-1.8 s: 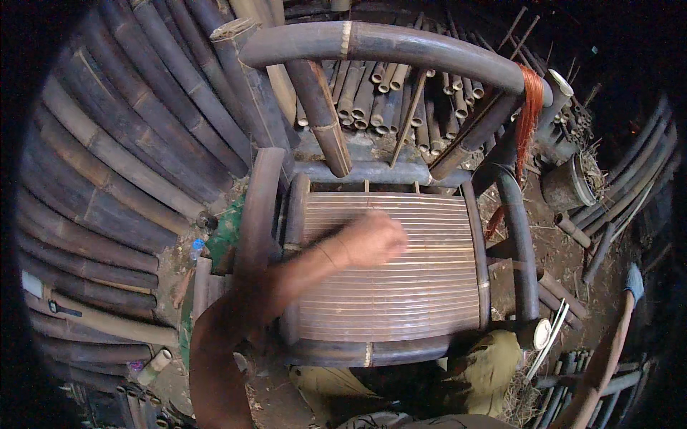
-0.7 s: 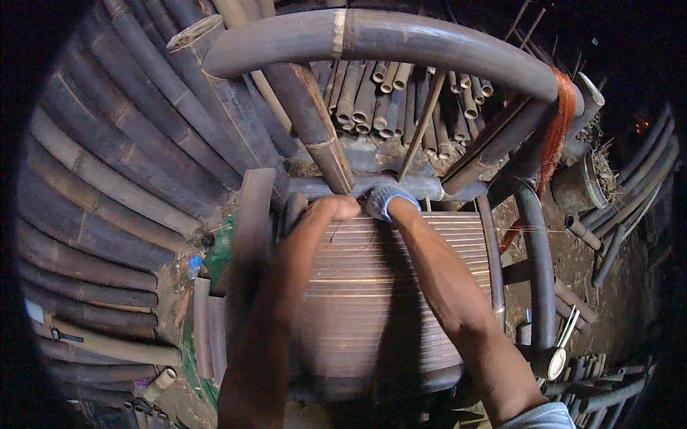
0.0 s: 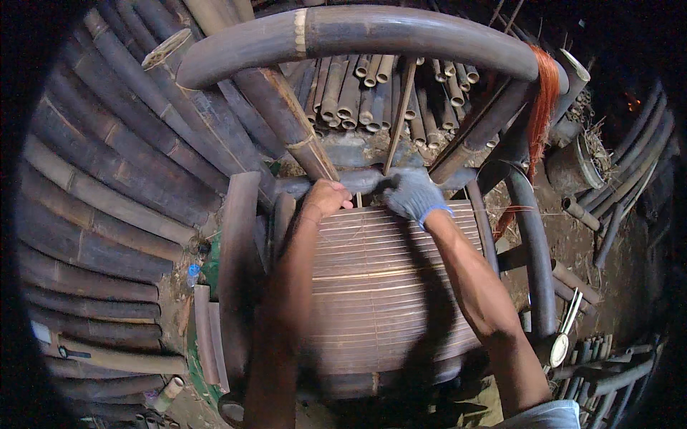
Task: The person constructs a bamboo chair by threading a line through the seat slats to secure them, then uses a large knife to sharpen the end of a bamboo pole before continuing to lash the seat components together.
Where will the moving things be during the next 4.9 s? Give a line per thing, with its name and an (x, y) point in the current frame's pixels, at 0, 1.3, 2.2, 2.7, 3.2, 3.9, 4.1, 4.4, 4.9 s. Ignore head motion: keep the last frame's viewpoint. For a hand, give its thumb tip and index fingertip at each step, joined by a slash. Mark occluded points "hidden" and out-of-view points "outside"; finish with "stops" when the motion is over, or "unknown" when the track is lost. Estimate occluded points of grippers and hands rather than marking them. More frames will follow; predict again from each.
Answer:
thin orange lashing line: (367, 198) (583, 283) (373, 226) (373, 205) (380, 223) hidden hidden hidden hidden
left hand: (351, 193)/(352, 198) (353, 203)/(349, 207) (364, 205)/(360, 209) (363, 204)/(360, 209) (360, 208)/(357, 209) (343, 203)/(334, 209) (339, 204)/(330, 210) (345, 215)/(331, 197) (362, 260)/(347, 230)
right hand: (395, 193)/(397, 187) (666, 280)/(669, 276) (385, 235)/(389, 231) (386, 203)/(386, 192) (389, 225)/(396, 229) (424, 197)/(429, 205) (425, 197)/(428, 207) (419, 209)/(431, 200) (400, 405)/(409, 376)

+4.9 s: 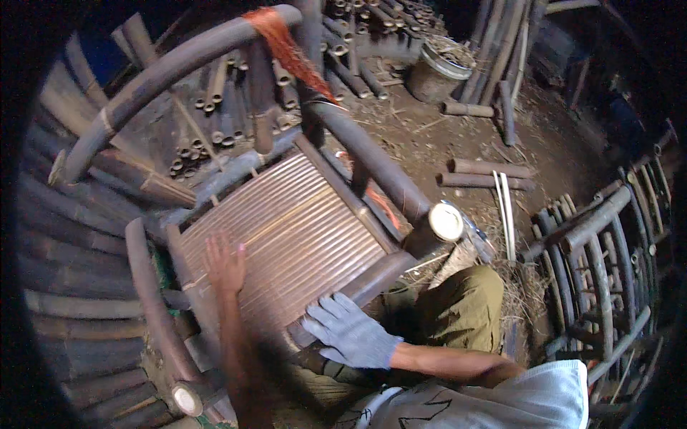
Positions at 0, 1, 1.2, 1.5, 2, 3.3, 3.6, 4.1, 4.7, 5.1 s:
thin flat bamboo strip: (502, 214) (502, 214) (502, 214) (505, 197) (509, 197) (487, 201) (492, 199) (485, 195) (504, 184) (502, 232)
large knife with wooden handle: (474, 230) (474, 230) (474, 230) (474, 230) (474, 230) (481, 228) (507, 198) (507, 185) (483, 205) (540, 135)
left hand: (241, 246)/(220, 230) (285, 314)/(270, 287) (296, 325)/(278, 297) (334, 341)/(318, 323) (438, 294)/(439, 285) (458, 265)/(455, 256) (468, 266)/(471, 252) (470, 257)/(466, 239) (475, 269)/(472, 252) (448, 337)/(449, 317)
right hand: (325, 351)/(314, 320) (510, 276)/(512, 275) (513, 243)/(514, 240) (505, 225)/(504, 224) (508, 230)/(507, 233) (484, 231)/(490, 222) (506, 218)/(509, 212) (519, 221)/(529, 197) (501, 227)/(508, 219) (543, 155)/(541, 165)

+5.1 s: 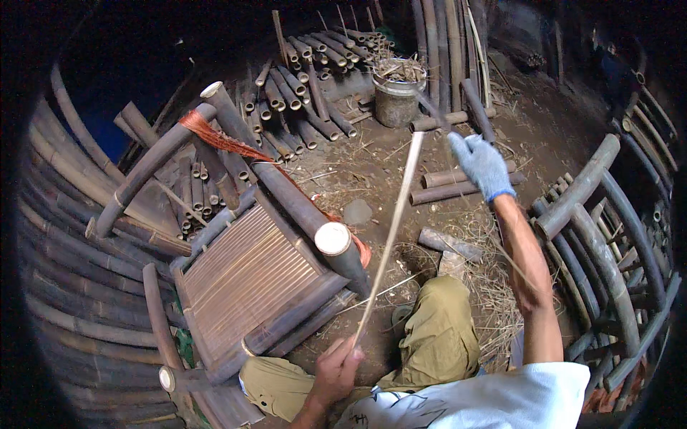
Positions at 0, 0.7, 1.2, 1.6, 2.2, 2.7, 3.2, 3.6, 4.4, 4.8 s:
thin flat bamboo strip: (391, 238) (353, 197) (387, 248) (342, 221) (346, 267) (362, 261) (344, 265) (356, 238) (203, 235) (280, 293)
large knife with wooden handle: (442, 124) (356, 235) (442, 112) (341, 268) (417, 119) (364, 188) (390, 172) (351, 211) (337, 200) (349, 183)
left hand: (355, 346)/(359, 328) (359, 263)/(368, 256) (356, 355)/(363, 333) (334, 276)/(350, 267) (329, 359)/(348, 335) (342, 333)/(360, 307) (332, 338)/(348, 318) (354, 304)/(357, 279) (320, 252)/(316, 240) (322, 243)/(317, 230)
right hand: (448, 144)/(462, 156) (383, 249)/(401, 235) (445, 140)/(455, 150) (368, 282)/(387, 261) (429, 159)/(442, 166) (386, 212)/(409, 204) (410, 192)/(423, 191) (377, 235)/(398, 223) (348, 233)/(365, 249) (341, 221)/(353, 237)

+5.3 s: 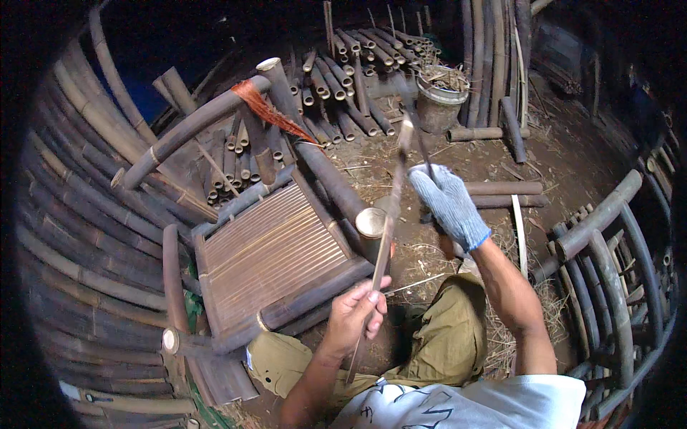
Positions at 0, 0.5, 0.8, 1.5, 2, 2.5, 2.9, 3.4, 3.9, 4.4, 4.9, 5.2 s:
thin flat bamboo strip: (384, 252) (390, 239) (396, 253) (392, 220) (399, 235) (395, 247) (401, 254) (387, 234) (401, 260) (401, 256) (402, 228) (409, 237)
large knife with wooden handle: (419, 137) (394, 188) (421, 155) (386, 230) (412, 187) (405, 186) (397, 241) (374, 256) (419, 163) (405, 205) (403, 222) (410, 205)
left hand: (375, 292)/(386, 279) (378, 298)/(379, 278) (378, 312)/(380, 292) (385, 266)/(391, 248) (386, 298)/(387, 273) (383, 305)/(383, 280) (383, 322)/(385, 298) (369, 273)/(391, 257) (373, 316)/(390, 297) (379, 306)/(396, 288) (391, 258)/(403, 247) (398, 275)/(409, 262)
right hand: (413, 178)/(422, 185) (418, 206)/(440, 201) (440, 183)/(460, 188) (410, 245)/(431, 233) (427, 224)/(442, 212) (423, 212)/(444, 207) (436, 223)/(447, 208) (402, 269)/(426, 246) (439, 199)/(456, 195) (435, 215)/(445, 210) (425, 238)/(447, 229) (427, 225)/(448, 216)

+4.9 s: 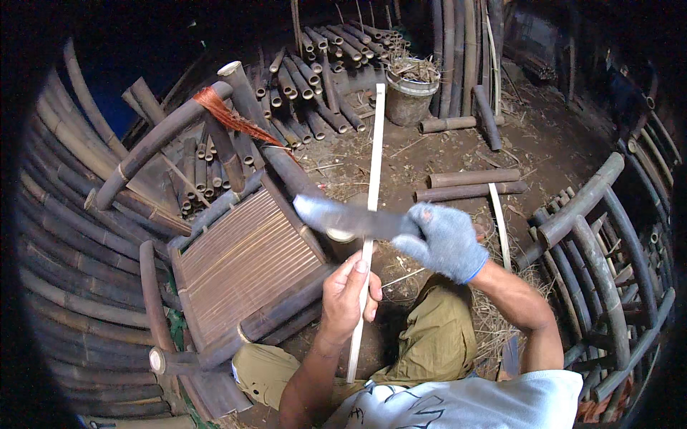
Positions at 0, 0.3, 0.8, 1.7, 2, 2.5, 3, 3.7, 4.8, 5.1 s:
thin flat bamboo strip: (369, 231) (378, 240) (375, 275) (394, 299) (394, 305) (402, 311) (378, 281) (237, 255) (232, 213) (230, 210)
large knife with wooden handle: (370, 223) (377, 204) (443, 176) (453, 286) (441, 287) (450, 283) (453, 288) hidden hidden hidden
left hand: (360, 264)/(373, 249) (369, 281)/(381, 265) (374, 282)/(373, 257) (426, 275)/(427, 276) (431, 278)/(432, 279) (434, 288)/(435, 287) (416, 263)/(417, 266) (167, 246)/(193, 253) (234, 199)/(228, 212) (230, 196)/(226, 209)
right hand: (396, 239)/(419, 226) (397, 225)/(419, 212) (447, 206)/(452, 209) (462, 298)/(465, 302) (455, 297)/(457, 298) (456, 300)/(459, 299) (460, 302)/(463, 304) (448, 242)/(453, 246) (308, 221)/(307, 205) (309, 222)/(310, 206)

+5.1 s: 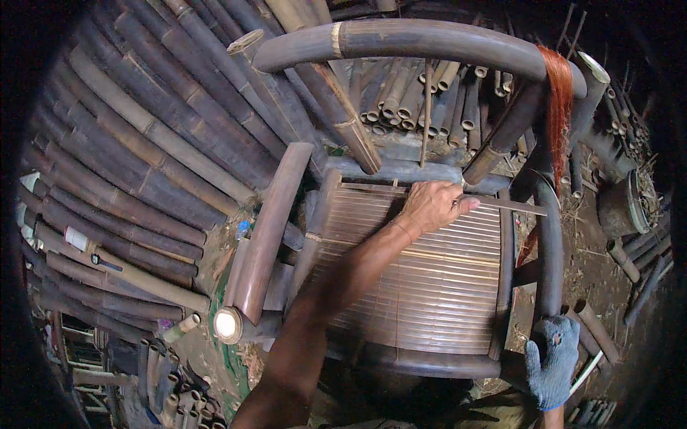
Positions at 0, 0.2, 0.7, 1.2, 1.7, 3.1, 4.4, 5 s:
thin flat bamboo strip: (449, 197) (443, 187) (424, 192) (436, 187) (431, 187) (407, 179) stops
thin orange lashing line: (399, 300) (399, 300) (399, 300) (399, 300) (399, 300) (525, 144) (445, 193) (459, 197)
left hand: (478, 204)/(451, 200) (477, 192)/(452, 192) (435, 194)/(432, 187) (433, 186)/(424, 185) (430, 179)/(421, 184) (452, 199)/(436, 192) (437, 194)/(432, 193) (447, 189)/(442, 192)
right hand: (532, 346)/(546, 330) (533, 345)/(546, 330) (506, 330)/(527, 302) (452, 200)/(473, 179) (450, 205)/(468, 185) (568, 174)/(565, 150) (443, 196)/(443, 199) (471, 195)/(476, 196)

